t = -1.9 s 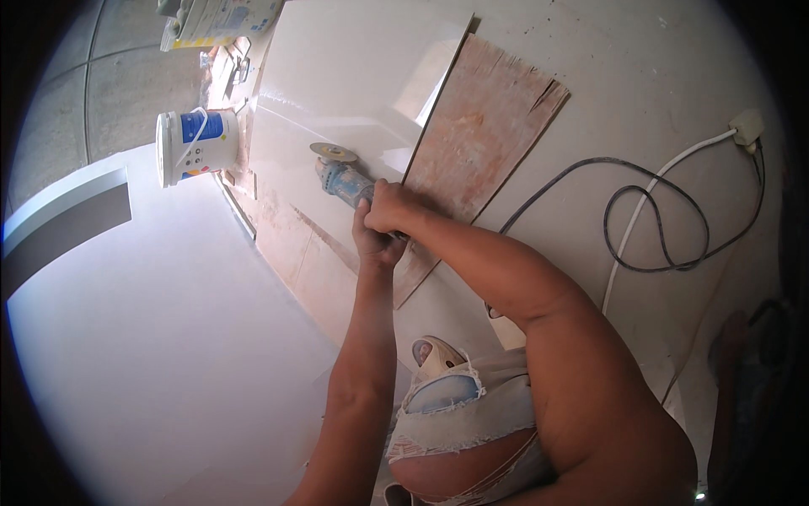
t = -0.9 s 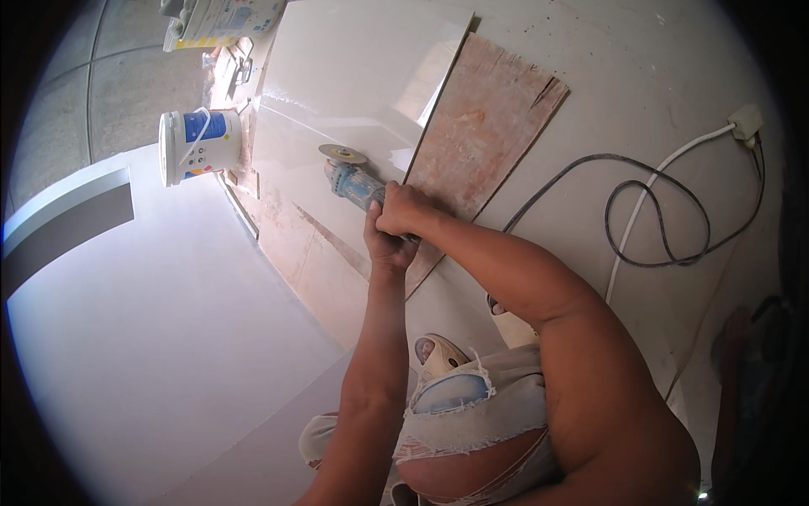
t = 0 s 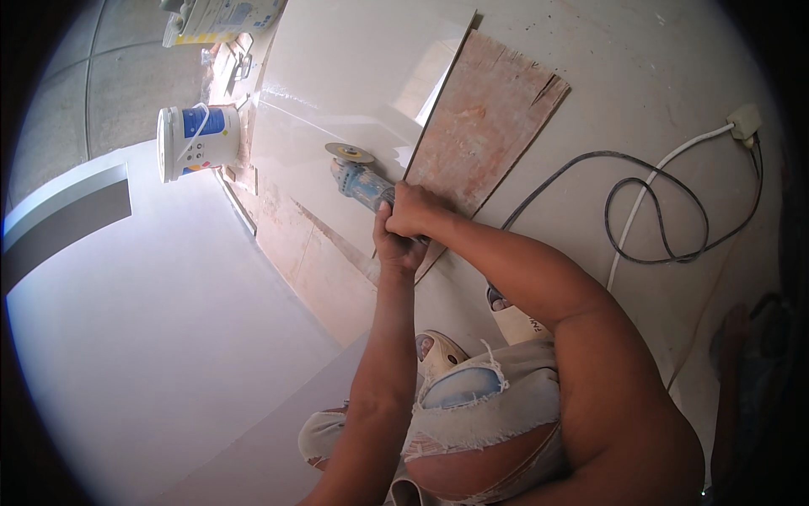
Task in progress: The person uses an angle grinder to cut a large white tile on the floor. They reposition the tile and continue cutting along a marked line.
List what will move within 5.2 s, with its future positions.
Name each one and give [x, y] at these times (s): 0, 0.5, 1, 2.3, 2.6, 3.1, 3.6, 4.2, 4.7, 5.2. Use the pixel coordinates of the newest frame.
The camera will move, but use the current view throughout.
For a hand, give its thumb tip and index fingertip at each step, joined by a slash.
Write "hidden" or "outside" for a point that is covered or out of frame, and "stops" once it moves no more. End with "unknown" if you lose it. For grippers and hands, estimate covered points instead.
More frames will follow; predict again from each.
blue corded angle grinder: [368, 187] [371, 189] [370, 192] [367, 198] stops
left hand: [380, 204]/[407, 192] [385, 207]/[412, 194] [386, 209]/[415, 195] [384, 219]/[412, 207] [382, 220]/[410, 208] [382, 225]/[411, 212] [383, 228]/[411, 215] [386, 231]/[412, 218] [387, 224]/[413, 212] [391, 225]/[414, 213]
right hand: [391, 220]/[403, 199] [396, 224]/[409, 200] [397, 226]/[409, 202] [396, 237]/[411, 212] [393, 237]/[409, 214] [393, 242]/[409, 216] [395, 245]/[411, 219] stops

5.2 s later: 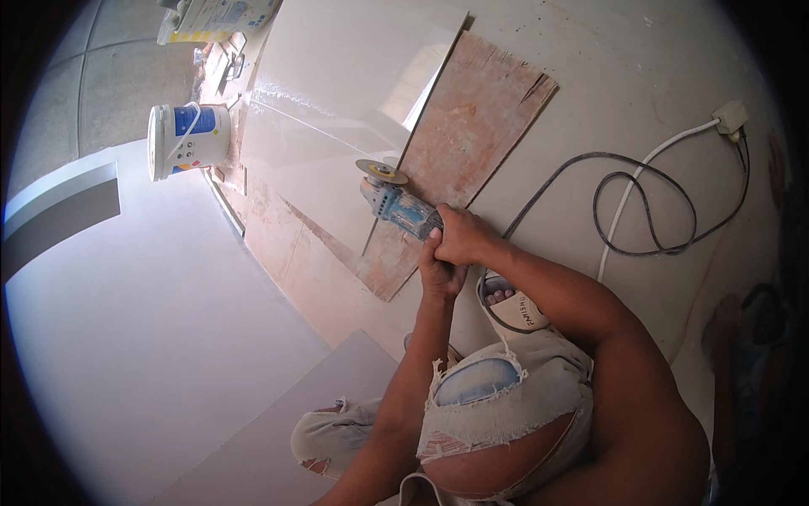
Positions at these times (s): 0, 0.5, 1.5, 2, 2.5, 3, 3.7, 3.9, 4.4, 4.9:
blue corded angle grinder: [402, 209] [400, 207] [401, 205] [401, 205] [399, 202] [399, 203] [344, 177] [313, 167] [259, 127] [245, 117]
left hand: [434, 231]/[449, 217] [430, 229]/[449, 215] [431, 227]/[450, 213] [430, 226]/[449, 212] [429, 224]/[449, 210] [429, 225]/[448, 211] [366, 216]/[346, 219] [369, 224]/[318, 205] [376, 226]/[323, 202] [375, 225]/[322, 206]
right hand: [440, 245]/[445, 220] [438, 242]/[444, 219] [438, 240]/[445, 217] [439, 240]/[444, 216] [436, 238]/[443, 215] [436, 238]/[443, 215] [375, 215]/[385, 181] [344, 199]/[352, 161] [276, 151]/[288, 127] [257, 138]/[270, 119]

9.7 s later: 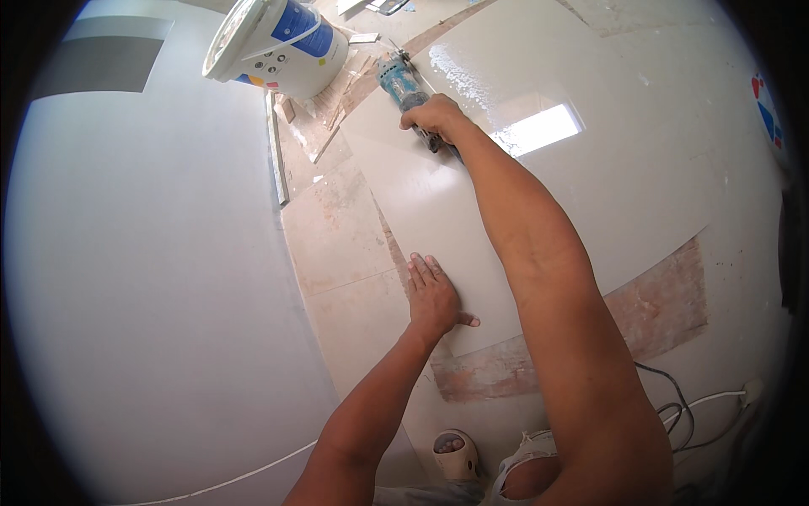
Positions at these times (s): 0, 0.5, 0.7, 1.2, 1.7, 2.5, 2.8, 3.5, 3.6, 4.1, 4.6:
blue corded angle grinder: [403, 86] [405, 88] [405, 90] [403, 93] [402, 92] [410, 95] [410, 95] [408, 99] stops
right hand: [402, 128]/[424, 122] [405, 128]/[423, 125] [405, 128]/[422, 124] [402, 133]/[419, 123] [402, 138]/[419, 126] [410, 140]/[428, 132] [410, 142]/[429, 131] [408, 144]/[425, 131] [409, 146]/[426, 132] stops

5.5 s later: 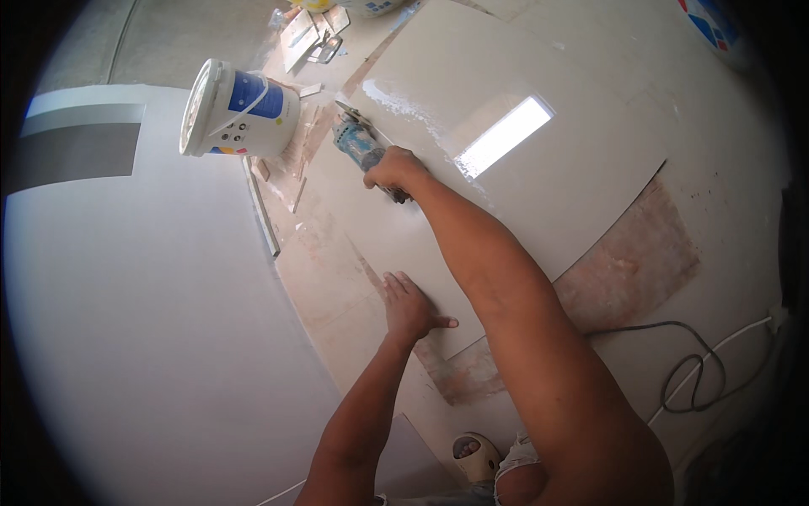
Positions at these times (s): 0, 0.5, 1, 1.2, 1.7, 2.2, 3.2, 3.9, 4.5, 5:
blue corded angle grinder: [360, 145] [361, 147] [362, 149] [363, 149] [366, 152] [367, 154] [371, 160] [375, 163] stops
right hand: [369, 187]/[388, 170] [372, 188]/[390, 171] [373, 192]/[390, 173] [375, 192]/[392, 172] [377, 196]/[396, 175] [378, 198]/[397, 177] [383, 205]/[402, 183] [388, 196]/[401, 183] [389, 196]/[404, 188] [395, 200]/[407, 192]

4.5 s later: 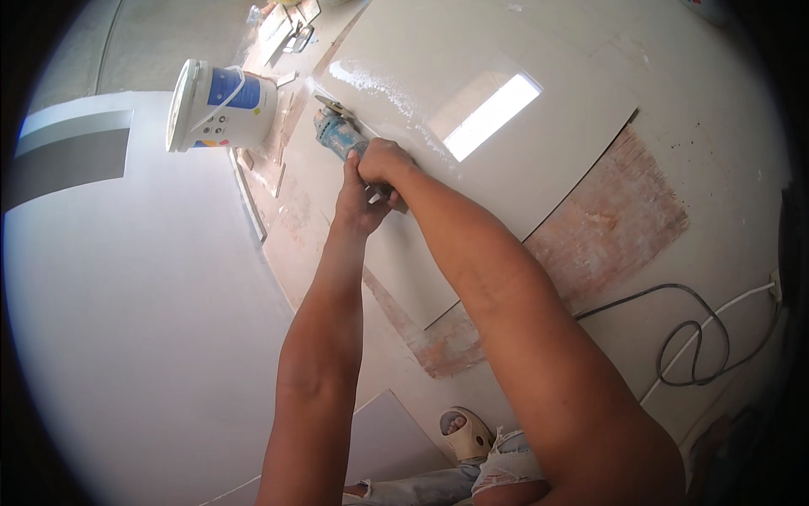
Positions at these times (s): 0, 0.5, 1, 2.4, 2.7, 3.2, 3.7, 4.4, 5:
blue corded angle grinder: [344, 139] [345, 141] [347, 144] [365, 143] [362, 142] [354, 149] [353, 149] [352, 150] [356, 155]
left hand: [347, 151]/[373, 161] [351, 154]/[377, 163] [352, 158]/[379, 167] [377, 157]/[398, 167] [375, 156]/[396, 165] [366, 166]/[391, 171] [361, 168]/[389, 171] [360, 169]/[390, 173] [366, 174]/[396, 178]
right hand: [357, 169]/[373, 161] [363, 172]/[377, 165] [360, 175]/[379, 167] [388, 170]/[402, 160] [381, 170]/[399, 160] [366, 184]/[392, 167] [369, 180]/[388, 167] [368, 182]/[389, 170] [377, 190]/[395, 175]

